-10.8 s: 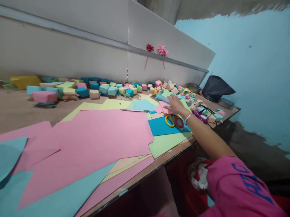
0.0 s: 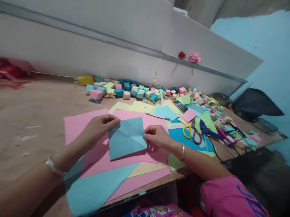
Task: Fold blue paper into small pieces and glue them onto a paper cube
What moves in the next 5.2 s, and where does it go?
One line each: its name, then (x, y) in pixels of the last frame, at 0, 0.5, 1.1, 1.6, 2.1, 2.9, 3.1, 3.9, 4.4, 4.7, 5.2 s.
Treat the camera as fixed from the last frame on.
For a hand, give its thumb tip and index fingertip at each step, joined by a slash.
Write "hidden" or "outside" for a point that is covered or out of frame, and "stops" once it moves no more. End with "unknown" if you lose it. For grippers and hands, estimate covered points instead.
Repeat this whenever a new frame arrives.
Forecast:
light blue creased paper square: (127, 139) (134, 126) (144, 124) (152, 112) (134, 128) (142, 121) (143, 138) (134, 135) (137, 131) (139, 131) (134, 139)
light blue paper square: (126, 137) (133, 126) (127, 122) (116, 123) (113, 121) stops
left hand: (122, 120)/(119, 123) (123, 123)/(121, 125) (117, 118)/(115, 123) (104, 115)/(100, 111) (123, 121)/(116, 131) unknown
right hand: (144, 136)/(145, 135) (148, 132)/(151, 136) (152, 124)/(157, 131) (162, 115)/(165, 121) (148, 133)/(147, 136) (153, 130)/(153, 136) (153, 131)/(152, 131) (151, 135)/(143, 131) (149, 131)/(151, 135) (150, 132)/(153, 136) (148, 135)/(150, 136)

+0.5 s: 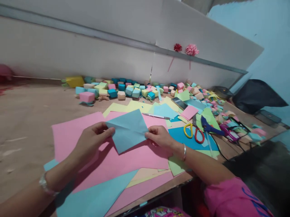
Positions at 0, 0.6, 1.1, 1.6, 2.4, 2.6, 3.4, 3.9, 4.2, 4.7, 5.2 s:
light blue creased paper square: (129, 131) (140, 128) (149, 113) (129, 133) (137, 124) (140, 144) (130, 140) (133, 136) (135, 135) (129, 146) (130, 147)
light blue paper square: (128, 130) (121, 126) (110, 128) (106, 127) stops
left hand: (116, 129)/(115, 131) (108, 123)/(107, 129) (94, 120)/(91, 115) (115, 127)/(108, 138) unknown
right hand: (145, 135)/(149, 139) (149, 126)/(155, 133) (160, 116)/(163, 122) (145, 138)/(145, 140) (150, 134)/(151, 140) (150, 135)/(149, 135) (149, 139)/(140, 136) (146, 135)/(149, 138) (147, 135)/(152, 139) (145, 140)/(148, 140) (146, 139)/(150, 142)

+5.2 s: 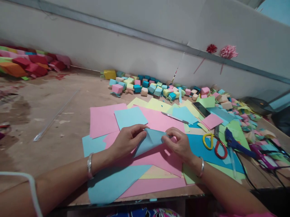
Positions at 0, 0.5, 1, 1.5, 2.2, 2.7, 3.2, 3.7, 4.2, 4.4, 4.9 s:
light blue creased paper square: (150, 140) (149, 142) (149, 139) (148, 139) (150, 141) (151, 142) (161, 141) (160, 150) (161, 149) (160, 144) (149, 150)
left hand: (147, 132)/(149, 132) (146, 131)/(149, 132) (145, 129)/(147, 131) (145, 129)/(145, 131) (146, 132)/(147, 135) (149, 133)/(147, 136) (153, 137)/(152, 137) (155, 147)/(153, 152) (157, 146)/(152, 152) (156, 143)/(150, 149) (155, 135)/(149, 140)
right hand: (165, 137)/(168, 141) (164, 138)/(164, 134) (163, 137)/(164, 135) (166, 131)/(166, 133) (167, 131)/(166, 133) (166, 131)/(164, 132) (161, 138)/(161, 139) (164, 137)/(164, 138) (170, 129)/(169, 134) (163, 136)/(167, 144) (156, 149)/(158, 154)

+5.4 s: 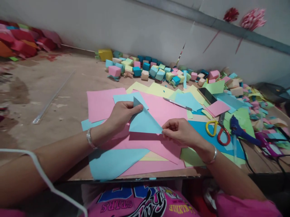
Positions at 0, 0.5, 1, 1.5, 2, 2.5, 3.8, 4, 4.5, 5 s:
light blue creased paper square: (144, 121) (147, 118) (160, 126) (158, 121) (157, 120) (157, 124) (167, 100) (166, 100) (154, 90) (152, 99)
left hand: (144, 108)/(135, 115) (147, 107)/(135, 116) (154, 127)/(149, 130) (160, 131)/(157, 135) (159, 132)/(150, 140) (150, 132)/(148, 137) (123, 114)/(125, 115) (114, 108)/(123, 109) (141, 85)/(146, 90) (136, 86)/(147, 86)
right hand: (164, 133)/(163, 135) (161, 127)/(168, 133) (161, 124)/(166, 127) (162, 123)/(162, 123) (171, 115)/(176, 120) (170, 124)/(166, 117) (175, 98)/(175, 94) (171, 98)/(173, 87) (167, 99)/(161, 99) (163, 98)/(164, 97)

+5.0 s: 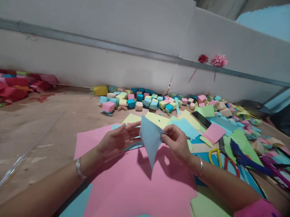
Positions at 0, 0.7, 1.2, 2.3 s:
left hand: (133, 130)/(144, 124) (137, 132)/(133, 136) (139, 133)/(135, 136) (143, 137)/(141, 130)

